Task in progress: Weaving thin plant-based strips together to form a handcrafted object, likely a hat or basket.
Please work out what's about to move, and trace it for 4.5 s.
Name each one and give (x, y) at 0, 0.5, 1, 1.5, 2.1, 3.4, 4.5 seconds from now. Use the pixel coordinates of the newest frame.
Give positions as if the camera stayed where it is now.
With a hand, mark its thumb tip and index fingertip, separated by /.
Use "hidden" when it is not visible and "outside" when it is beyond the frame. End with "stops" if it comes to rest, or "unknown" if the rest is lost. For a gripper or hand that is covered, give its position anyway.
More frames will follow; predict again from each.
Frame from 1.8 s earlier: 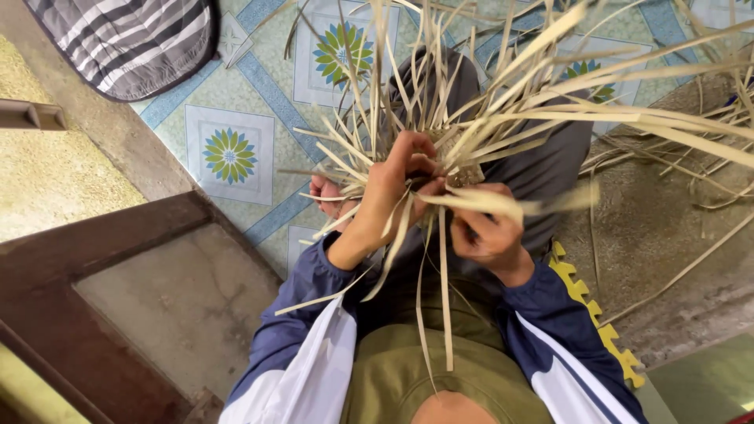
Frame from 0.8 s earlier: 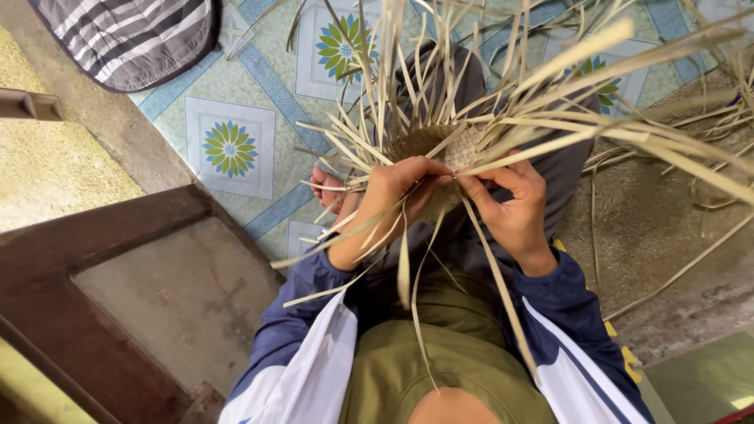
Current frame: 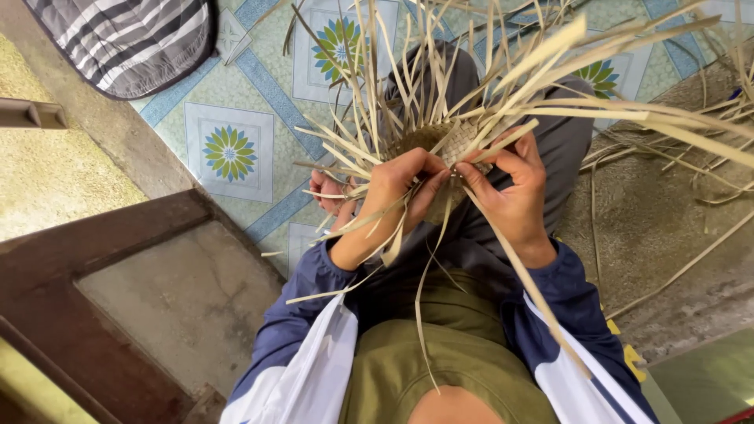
partly woven straw basket with loose strips: (438, 160) (437, 162) (434, 162) (436, 163) (440, 164) (440, 158) (423, 161)
left hand: (444, 173)/(440, 177) (440, 176)/(438, 179) (440, 175)/(422, 162) (437, 175)/(423, 160) (455, 183)/(446, 169) (457, 184)/(441, 162) (430, 157)/(398, 141)
right hand: (454, 164)/(465, 159) (446, 187)/(448, 186) (447, 196)/(449, 196) (448, 202)/(443, 183) (456, 174)/(464, 170) (453, 179)/(463, 172) (441, 172)/(450, 166)

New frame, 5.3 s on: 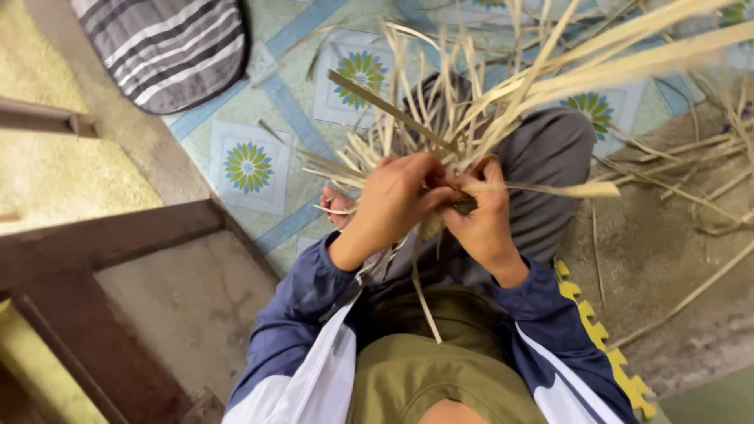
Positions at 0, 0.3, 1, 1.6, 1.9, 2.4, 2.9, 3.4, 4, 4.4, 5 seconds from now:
partly woven straw basket with loose strips: (445, 186) (439, 186) (427, 181) (437, 181) (431, 174) (503, 182) (490, 200) (491, 204) (497, 194) (499, 196) (499, 205)
left hand: (456, 198)/(439, 178) (439, 193)/(442, 182) (434, 190)/(429, 191) (448, 197)/(426, 178) (448, 194)/(444, 182) (535, 206)/(529, 202) (494, 191)/(492, 192) (488, 201)/(468, 211) (498, 207)/(504, 201) (493, 204)/(500, 203) (483, 204)/(490, 193)
right hand: (428, 188)/(438, 199) (455, 187)/(466, 169) (445, 204)/(439, 200) (454, 187)/(462, 178) (434, 200)/(440, 198) (520, 227)/(536, 196) (488, 223)/(518, 191) (489, 225)/(505, 203) (516, 200)/(514, 197) (502, 194)/(506, 190) (494, 220)/(486, 221)

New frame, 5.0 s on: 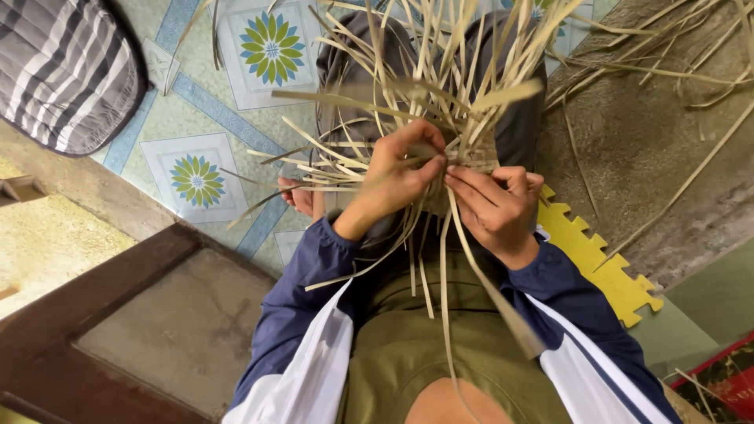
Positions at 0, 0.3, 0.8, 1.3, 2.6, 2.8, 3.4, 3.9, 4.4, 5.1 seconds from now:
partly woven straw basket with loose strips: (457, 159) (453, 154) (461, 144) (455, 145) (467, 154) (466, 152) (467, 166) (446, 172) (513, 128) (485, 158)
left hand: (442, 161)/(444, 148) (450, 162)/(446, 145) (454, 165)/(452, 153) (461, 162)/(455, 143) (465, 159)/(458, 138) (467, 158)/(456, 135) (473, 161)/(465, 132) (442, 173)/(428, 147) (532, 115)/(520, 64) (478, 163)/(477, 126)
right hand: (454, 178)/(446, 181) (447, 183)/(442, 183) (468, 167)/(467, 170) (478, 138)/(481, 131) (452, 181)/(452, 180) (465, 186)/(465, 172) (493, 156)/(495, 149) (442, 207)/(439, 201) (453, 210)/(472, 209) (528, 219)/(527, 205)

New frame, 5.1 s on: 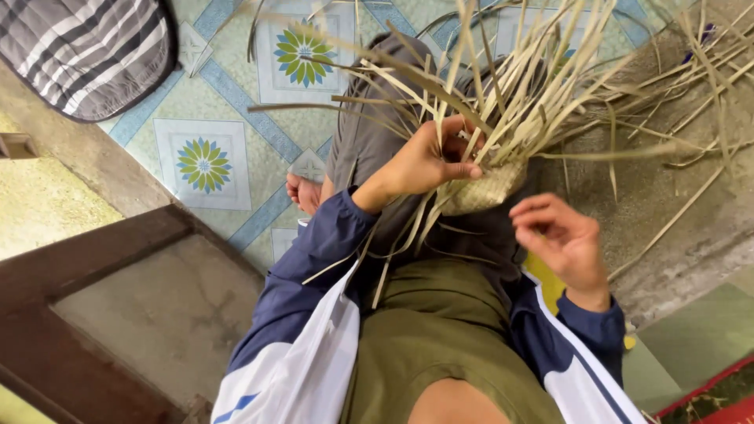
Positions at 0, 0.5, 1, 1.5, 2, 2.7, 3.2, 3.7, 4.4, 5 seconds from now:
partly woven straw basket with loose strips: (485, 174) (493, 182) (496, 184) (496, 185) (497, 185) (499, 185) (473, 191) (485, 194) (497, 187) (495, 188)
left hand: (478, 178)/(481, 144) (485, 187)/(488, 163) (490, 191)/(498, 180) (495, 186)/(491, 183) (487, 192)/(483, 184) (485, 186)/(482, 180) (483, 195)/(477, 184) (479, 198)/(492, 183) (494, 191)/(510, 159) (491, 193)/(504, 165)
right hand: (517, 238)/(518, 225) (507, 195)/(511, 189) (499, 193)/(499, 188) (511, 188)/(503, 172) (497, 181)/(502, 183) (487, 188)/(499, 193) (470, 218)/(477, 208) (463, 222)/(477, 214) (484, 201)/(497, 199) (488, 204)/(493, 200)

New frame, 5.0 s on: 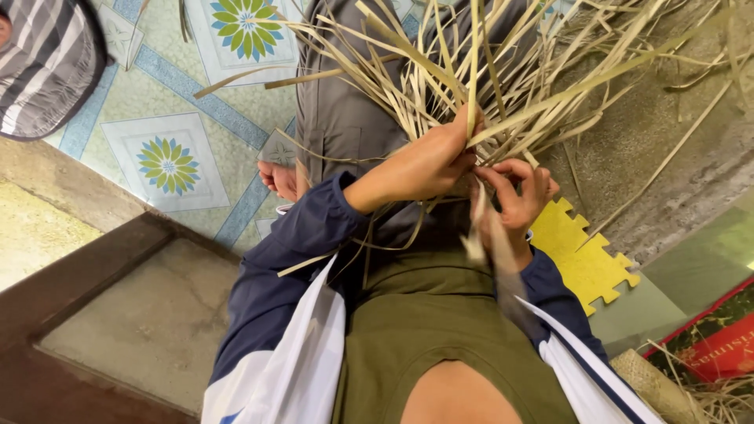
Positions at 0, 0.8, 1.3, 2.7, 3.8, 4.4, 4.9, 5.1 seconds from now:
partly woven straw basket with loose strips: (477, 155) (482, 158) (483, 161) (474, 156) (475, 125) (475, 123) (472, 119) (490, 125)
left hand: (473, 162)/(482, 130) (481, 163)/(483, 138) (477, 176)/(481, 145) (484, 178)/(475, 139) (435, 142)/(419, 135) (448, 128)/(430, 116) (432, 125)/(417, 123) (448, 126)/(436, 112)
right hand: (473, 172)/(478, 168) (494, 164)/(498, 168) (489, 169)/(509, 172) (491, 159)/(494, 159) (512, 130)/(492, 112) (550, 383)/(522, 384) (678, 311)/(663, 337) (730, 202)/(739, 180)

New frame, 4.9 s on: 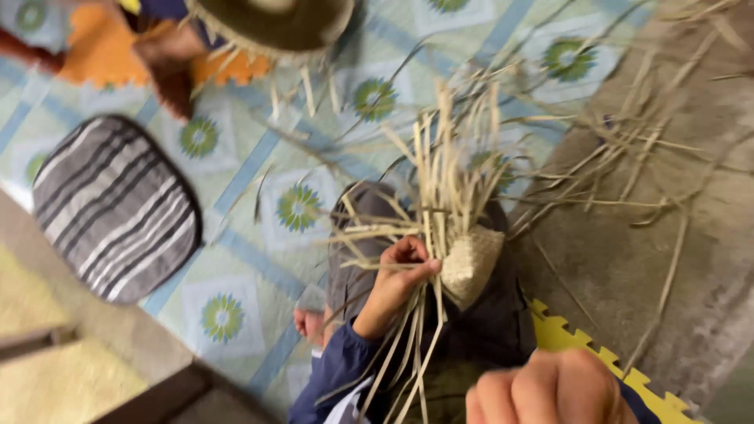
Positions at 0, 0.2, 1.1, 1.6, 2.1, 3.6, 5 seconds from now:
partly woven straw basket with loose strips: (468, 261) (483, 267) (498, 291) (495, 293) (497, 298) (497, 292) (477, 283)
left hand: (438, 264)/(427, 262) (451, 266)/(442, 255) (491, 300)/(486, 291) (490, 295)/(487, 300) (490, 295)/(482, 298) (498, 294)/(489, 284) (458, 270)/(459, 269)
right hand: (584, 386)/(586, 415) (616, 316)/(616, 301) (500, 290)/(514, 289) (498, 311)/(502, 310) (486, 339)/(479, 338) (504, 317)/(504, 312) (491, 273)/(496, 268)

